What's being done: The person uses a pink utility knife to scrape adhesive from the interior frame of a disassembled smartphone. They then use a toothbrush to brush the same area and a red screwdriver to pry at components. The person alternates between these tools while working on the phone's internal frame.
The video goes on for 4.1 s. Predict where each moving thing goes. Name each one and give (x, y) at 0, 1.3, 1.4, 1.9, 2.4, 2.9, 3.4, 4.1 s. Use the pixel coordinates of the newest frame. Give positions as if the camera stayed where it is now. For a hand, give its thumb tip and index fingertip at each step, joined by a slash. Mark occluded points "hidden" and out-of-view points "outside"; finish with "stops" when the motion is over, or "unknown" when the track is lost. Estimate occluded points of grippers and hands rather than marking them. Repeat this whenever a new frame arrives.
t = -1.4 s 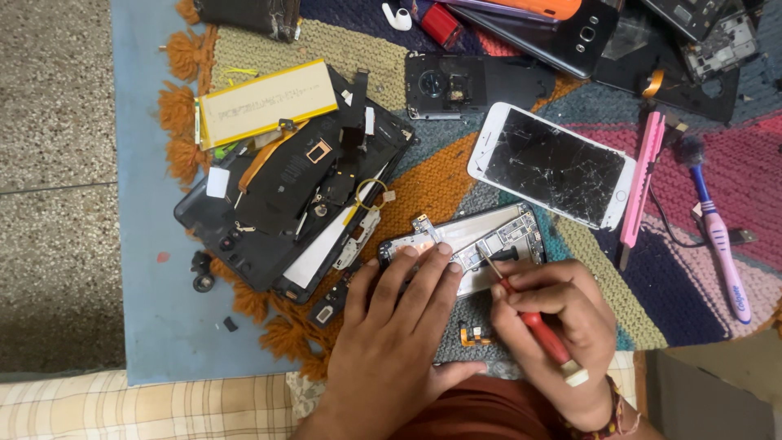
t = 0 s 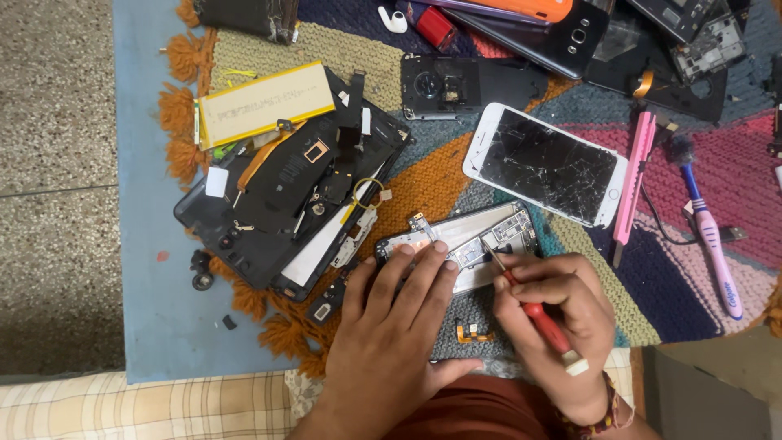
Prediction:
red screwdriver: (539, 315) (574, 297) (573, 298) (563, 299) (571, 293) (573, 290) (572, 290) (581, 291)
right hand: (498, 289)/(518, 294) (524, 268)/(545, 268) (523, 266)/(543, 267) (513, 271)/(532, 272) (524, 263)/(542, 265) (525, 260)/(545, 263) (525, 259)/(544, 264) (534, 257)/(551, 261)

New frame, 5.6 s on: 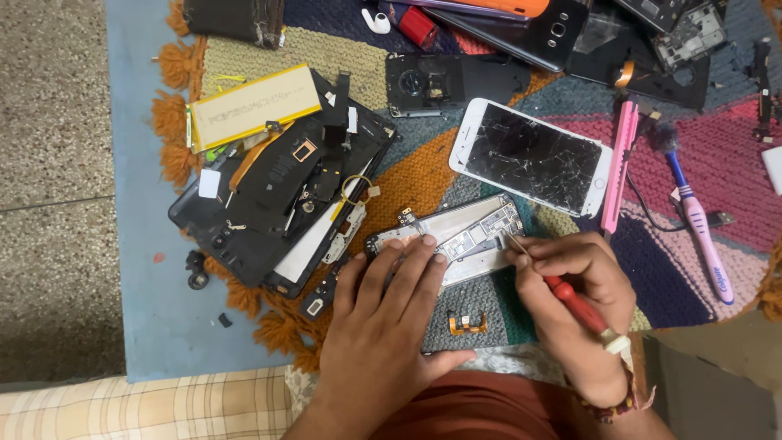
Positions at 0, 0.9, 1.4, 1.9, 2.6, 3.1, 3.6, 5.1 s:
red screwdriver: (566, 293) (506, 370) hidden hidden (630, 412) (668, 235) stops
pink and blue toothbrush: (695, 214) (695, 214) (695, 214) (695, 214) (695, 214) (693, 217) (585, 291) (575, 283)
right hand: (522, 267)/(538, 271) (504, 349)/(486, 335) (509, 262)/(503, 245) (512, 276)/(506, 268) (581, 400)/(562, 369) (692, 255)/(721, 237) (609, 322)/(605, 298) (570, 321)/(563, 295)

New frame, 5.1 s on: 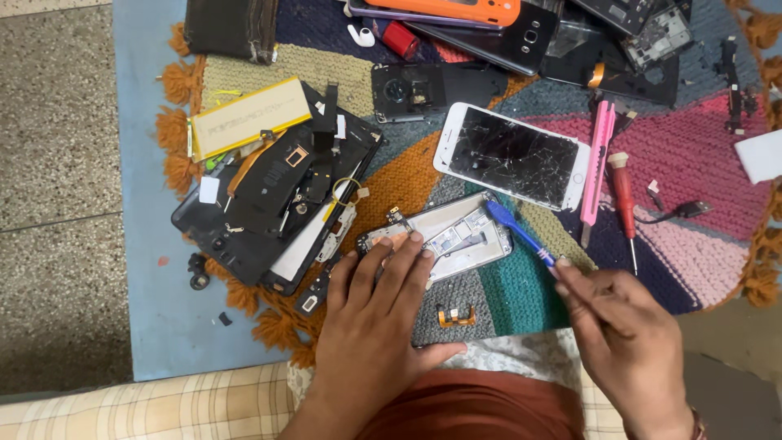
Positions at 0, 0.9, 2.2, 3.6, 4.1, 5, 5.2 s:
pink and blue toothbrush: (560, 271) (552, 273) (532, 272) (515, 288) hidden hidden hidden
right hand: (558, 310)/(549, 284) (550, 314)/(541, 285) (542, 311)/(532, 287) (536, 318)/(524, 292) (621, 370)/(599, 344) (695, 417)/(684, 397) (690, 421)/(677, 403)

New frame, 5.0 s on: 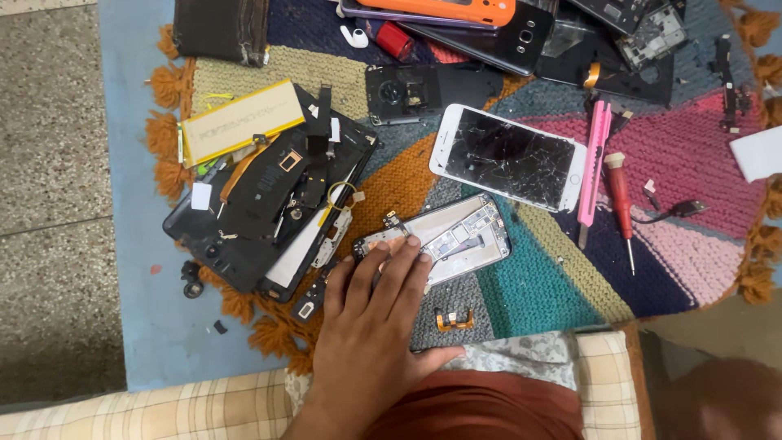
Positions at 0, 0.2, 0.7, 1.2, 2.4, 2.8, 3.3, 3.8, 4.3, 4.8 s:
pink and blue toothbrush: hidden hidden hidden (571, 320) (520, 275) (508, 287) (538, 281) (691, 195) (666, 198) (665, 199)
right hand: (690, 417)/(680, 397) (685, 421)/(673, 403) (663, 427)/(646, 411) (601, 347)/(586, 326) (546, 303)/(535, 276) (539, 312)/(527, 288) (556, 302)/(551, 279) (685, 228)/(701, 207) (655, 231)/(676, 220) (583, 235)/(605, 216)

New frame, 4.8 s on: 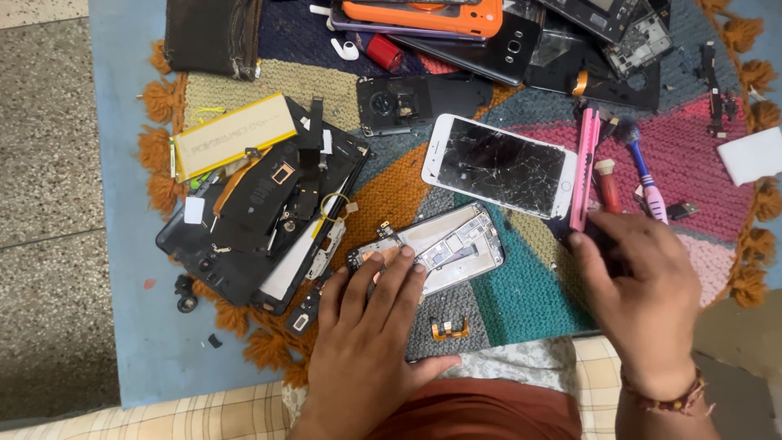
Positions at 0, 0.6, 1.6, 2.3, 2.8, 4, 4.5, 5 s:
pink utility knife: (584, 172) (564, 170) (615, 336) (525, 351) (537, 333) (551, 337) (542, 340) (524, 339)
right hand: (574, 239)/(596, 220) (580, 225)/(600, 195) (540, 295)/(547, 287) (457, 313)/(467, 305) (464, 315)/(475, 296) (490, 306)/(509, 300) (479, 311)/(498, 303) (461, 314)/(479, 302)

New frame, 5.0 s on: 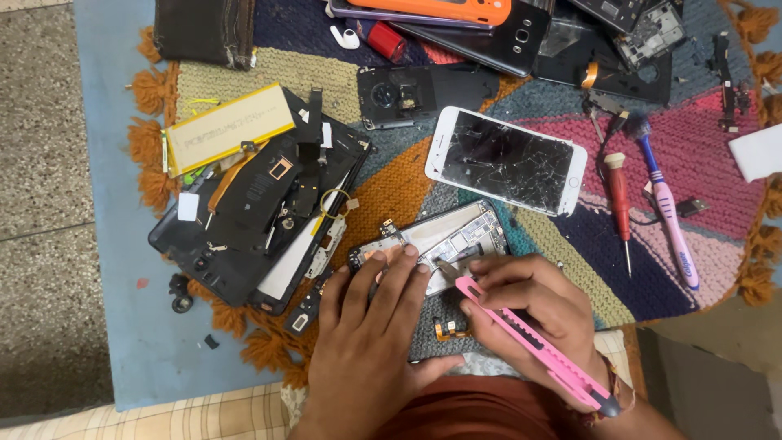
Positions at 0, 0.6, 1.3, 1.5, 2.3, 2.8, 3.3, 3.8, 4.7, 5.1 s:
pink utility knife: (529, 341) (529, 343) (523, 345) (533, 333) (560, 256) (519, 273) (520, 277) (514, 278) (536, 306) (624, 283)
phone circuit board with flex cable: (440, 253) (440, 253) (440, 253) (440, 253) (440, 253) (439, 254) (434, 253) (435, 244) (451, 269) (455, 269)
right hand: (463, 315)/(482, 303) (463, 318)/(481, 307) (466, 321)/(472, 314) (474, 311)/(481, 301) (498, 260)/(500, 244) (472, 260)/(474, 245) (466, 269)/(474, 253) (460, 263)/(471, 251) (481, 310)/(486, 270) (593, 276)/(563, 275)

